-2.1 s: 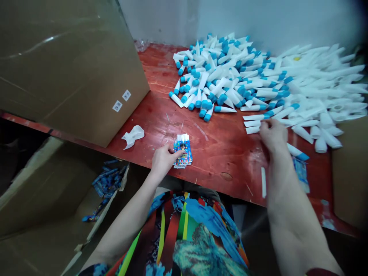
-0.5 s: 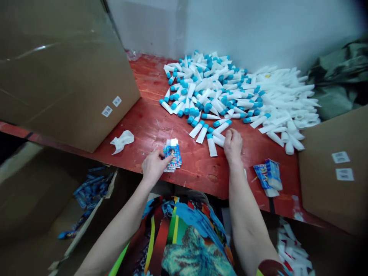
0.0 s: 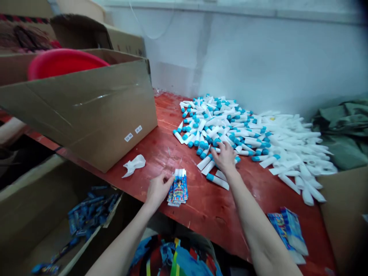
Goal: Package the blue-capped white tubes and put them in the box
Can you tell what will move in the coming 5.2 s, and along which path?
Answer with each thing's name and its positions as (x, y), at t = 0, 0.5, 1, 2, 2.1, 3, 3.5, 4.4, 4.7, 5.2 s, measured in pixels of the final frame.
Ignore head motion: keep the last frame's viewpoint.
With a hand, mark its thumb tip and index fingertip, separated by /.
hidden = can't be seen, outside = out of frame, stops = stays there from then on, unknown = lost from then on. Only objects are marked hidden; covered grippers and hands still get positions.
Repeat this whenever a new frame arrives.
blue-capped white tube: (217, 181) (217, 181) (217, 181) (217, 181) (217, 181) (211, 185) (207, 188) (197, 190) stops
left hand: (173, 177)/(169, 184) (177, 147)/(175, 150) (199, 134)/(191, 127) (197, 154)/(199, 155) (189, 159)/(190, 161) (178, 188)/(173, 191) (173, 185)/(173, 190) (174, 185)/(169, 197) (183, 188)/(176, 199) (182, 185)/(180, 195)
right hand: (213, 148)/(217, 143) (196, 144)/(198, 140) (230, 134)/(232, 135) (205, 165)/(205, 158) (196, 172)/(196, 166) unknown

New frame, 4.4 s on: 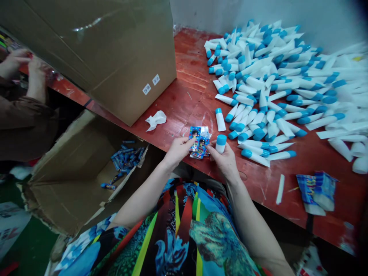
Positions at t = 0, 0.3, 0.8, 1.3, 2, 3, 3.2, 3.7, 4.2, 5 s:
blue-capped white tube: (221, 145) (219, 142) (222, 143) (211, 158) (208, 156) (203, 151) (203, 151) (195, 148) (122, 153) hidden
blue printed wrapper sleeve: (195, 140) (200, 143) (201, 144) (199, 143) (199, 141) (200, 143) (201, 147) (195, 149) (124, 153) hidden
blue-capped white tube: (255, 157) (255, 157) (255, 157) (255, 157) (255, 157) (255, 157) (255, 157) (255, 157) (252, 155) (248, 155)
left hand: (196, 138)/(192, 148) (206, 141)/(199, 151) (205, 138)/(203, 148) (200, 135)/(195, 145) (202, 134)/(199, 145) (206, 138)/(203, 147) (207, 140)/(206, 149) (200, 144)/(201, 153) (126, 149)/(123, 154) (197, 145)/(194, 149)
right hand: (205, 146)/(210, 144) (204, 145)/(209, 139) (206, 144)/(213, 142) (209, 155)/(206, 144) (205, 157)/(205, 143) (206, 162)/(204, 148) (204, 162)/(205, 151) (195, 161)/(199, 155) (250, 156)/(252, 151) (245, 152)/(246, 148)

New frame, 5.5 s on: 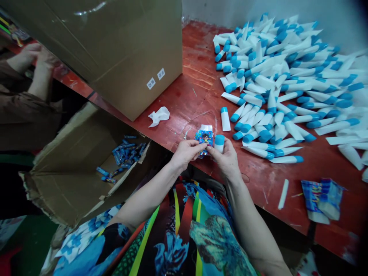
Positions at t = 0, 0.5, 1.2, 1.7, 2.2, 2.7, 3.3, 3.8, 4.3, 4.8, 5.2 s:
blue-capped white tube: (219, 145) (220, 145) (210, 157) (210, 152) (213, 150) (209, 150) (202, 148) hidden hidden hidden hidden
blue printed wrapper sleeve: (204, 141) (204, 142) (202, 143) (201, 140) (206, 140) (208, 146) (204, 152) hidden hidden hidden hidden
blue-capped white tube: (225, 120) (225, 120) (225, 120) (225, 120) (225, 120) (225, 120) (225, 120) (226, 113) (219, 136) (214, 144) (216, 143)
left hand: (212, 143)/(204, 150) (208, 140)/(203, 148) (201, 134)/(197, 146) (213, 141)/(206, 154) (216, 146)/(211, 154) (218, 149)/(212, 158) (206, 142)/(203, 153) (146, 143)/(144, 142) (202, 147)/(197, 149) (197, 143)/(196, 149) (208, 141)/(202, 148)
right hand: (206, 145)/(214, 140) (208, 142)/(214, 140) (204, 159)/(207, 143) (205, 155)/(207, 142) (210, 156)/(213, 149) (213, 156)/(210, 148) (203, 164)/(203, 154) (225, 113)/(224, 111) (211, 136)/(216, 127) (206, 144)/(212, 135) (206, 144)/(213, 133)

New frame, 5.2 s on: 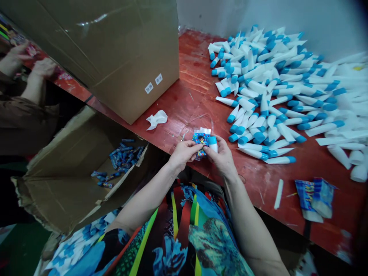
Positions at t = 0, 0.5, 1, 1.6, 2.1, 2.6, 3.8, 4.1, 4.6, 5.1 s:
blue-capped white tube: (213, 145) (216, 144) (211, 149) (205, 155) (206, 153) (203, 154) (188, 146) (142, 145) hidden hidden
blue printed wrapper sleeve: (201, 141) (203, 142) (197, 142) (197, 141) (198, 137) (201, 144) (192, 151) (145, 148) hidden hidden
blue-capped white tube: (254, 153) (254, 153) (254, 153) (254, 153) (254, 153) (254, 153) (254, 153) (254, 153) (254, 155) (261, 162)
left hand: (205, 143)/(200, 150) (205, 137)/(202, 149) (194, 132)/(191, 145) (196, 132)/(193, 146) (206, 140)/(202, 152) (206, 146)/(203, 157) (195, 148)/(194, 159) (149, 146)/(148, 152) (189, 145)/(185, 151) (199, 147)/(194, 151)

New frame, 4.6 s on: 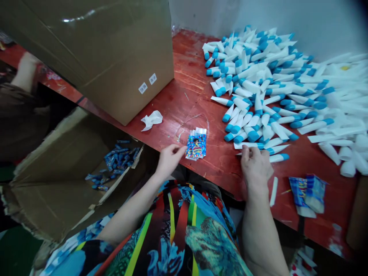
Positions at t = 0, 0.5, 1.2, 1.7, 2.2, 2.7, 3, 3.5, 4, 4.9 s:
blue-capped white tube: (248, 154) (256, 160) (212, 147) (212, 146) (204, 157) (200, 157) (199, 158) (200, 158) (196, 157) (189, 153)
blue printed wrapper sleeve: (195, 146) (195, 145) (192, 142) (196, 144) (190, 143) (188, 140) (188, 142) (191, 139) (186, 139) (192, 156)
left hand: (184, 146)/(181, 152) (195, 147)/(189, 151) (193, 143)/(189, 151) (200, 139)/(195, 152) (190, 134)/(186, 146) (191, 135)/(186, 146) (190, 134)/(186, 146) (198, 140)/(194, 153) (196, 141)/(194, 154) (194, 144)/(194, 155)
right hand: (244, 147)/(246, 151) (249, 163)/(259, 154) (199, 148)/(202, 146) (198, 146)/(203, 145) (203, 158)/(202, 148) (198, 159)/(198, 145) (196, 161)/(196, 146) (197, 160)/(197, 145) (202, 161)/(202, 152) (193, 167)/(197, 159)

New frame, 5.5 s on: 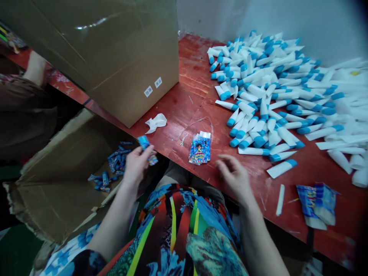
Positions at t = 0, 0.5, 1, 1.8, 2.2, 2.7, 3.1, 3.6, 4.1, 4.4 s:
blue-capped white tube: (254, 151) (256, 155) (242, 154) (214, 151) (214, 151) (207, 164) (206, 163) (201, 164) (199, 159) (198, 156)
blue printed wrapper sleeve: (199, 150) (199, 150) (198, 150) (201, 147) (201, 148) (198, 149) (198, 147) (193, 144) (198, 153) (199, 159)
left hand: (154, 146)/(153, 151) (197, 148)/(189, 156) (196, 150)/(191, 155) (205, 145)/(198, 156) (204, 145)/(199, 155) (198, 141)/(193, 153) (204, 145)/(199, 157) (203, 147)/(198, 160) (199, 145)/(190, 136) (202, 150)/(197, 143)
right hand: (219, 162)/(218, 157) (249, 149)/(253, 147) unknown

